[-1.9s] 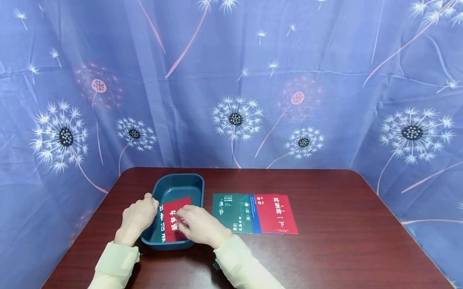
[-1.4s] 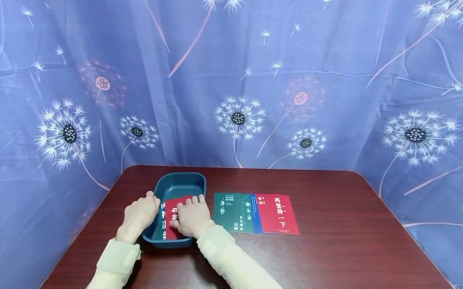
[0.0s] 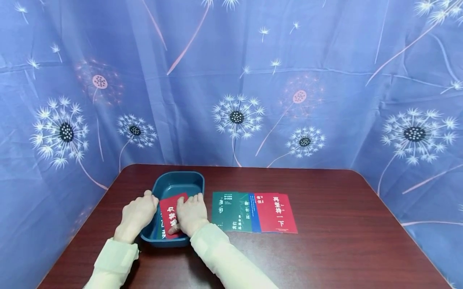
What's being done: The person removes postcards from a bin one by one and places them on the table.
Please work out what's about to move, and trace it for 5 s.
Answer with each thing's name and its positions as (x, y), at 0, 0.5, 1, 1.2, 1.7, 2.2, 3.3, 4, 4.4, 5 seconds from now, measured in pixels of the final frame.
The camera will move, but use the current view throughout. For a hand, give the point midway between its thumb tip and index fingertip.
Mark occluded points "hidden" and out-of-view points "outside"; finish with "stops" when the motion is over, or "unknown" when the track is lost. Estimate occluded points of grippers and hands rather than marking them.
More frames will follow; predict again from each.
red postcard with white characters: (176, 216) (174, 217) (173, 216) (174, 215) (172, 215) (179, 201) (242, 196) (278, 201) (286, 205) (287, 210)
right hand: (178, 216) (179, 214) (181, 209) (184, 206) (180, 208) (188, 193) (253, 186) (287, 192) (295, 196) (298, 204)

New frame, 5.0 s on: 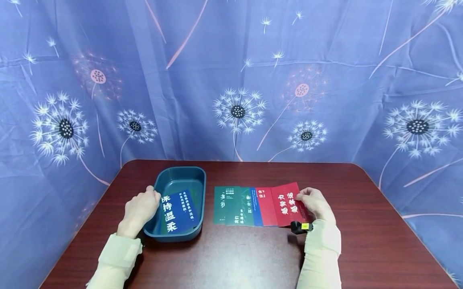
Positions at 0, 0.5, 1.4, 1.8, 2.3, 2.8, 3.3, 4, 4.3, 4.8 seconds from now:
right hand: (300, 198) (301, 200) (293, 181) (265, 178) (235, 184) (195, 194) (171, 207) (171, 207) (174, 210) (176, 206)

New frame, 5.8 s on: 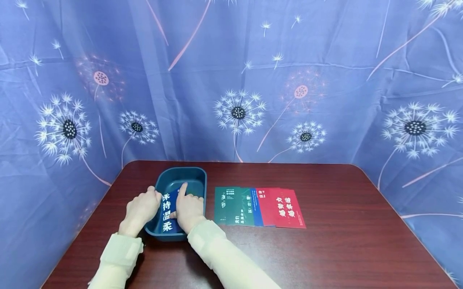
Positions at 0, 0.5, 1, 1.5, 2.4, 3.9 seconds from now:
blue postcard with white characters: (174, 212) (171, 211) (171, 209) (184, 201) (212, 190) (277, 185)
right hand: (179, 199) (181, 202) (176, 194) (191, 185) (223, 176) (288, 172)

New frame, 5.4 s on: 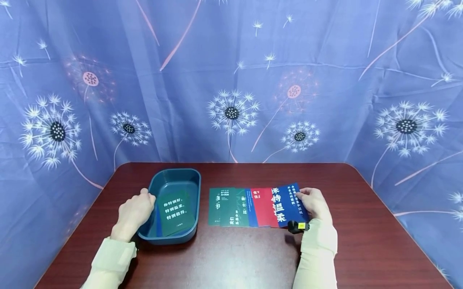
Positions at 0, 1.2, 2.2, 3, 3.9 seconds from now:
right hand: (300, 195) (300, 177) (230, 177) (181, 202) (171, 207)

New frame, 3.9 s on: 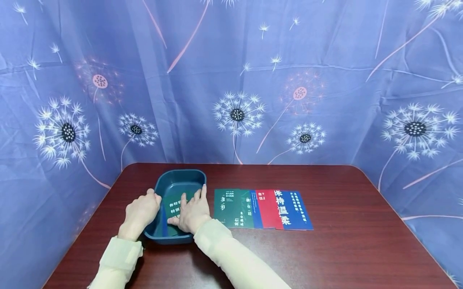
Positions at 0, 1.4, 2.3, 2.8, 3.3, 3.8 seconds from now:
green postcard with three lines of text: (179, 213) (176, 209) (175, 206) (185, 198) (202, 191) (239, 181)
right hand: (177, 207) (185, 205) (182, 196) (195, 188) (215, 184) (250, 174)

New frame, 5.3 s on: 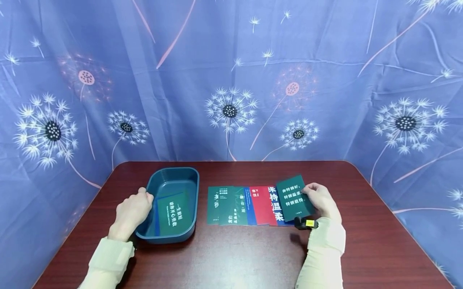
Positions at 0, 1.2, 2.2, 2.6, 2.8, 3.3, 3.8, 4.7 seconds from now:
right hand: (305, 191) (315, 191) (281, 170) (255, 171) (244, 173) (201, 188) (174, 199) (170, 212)

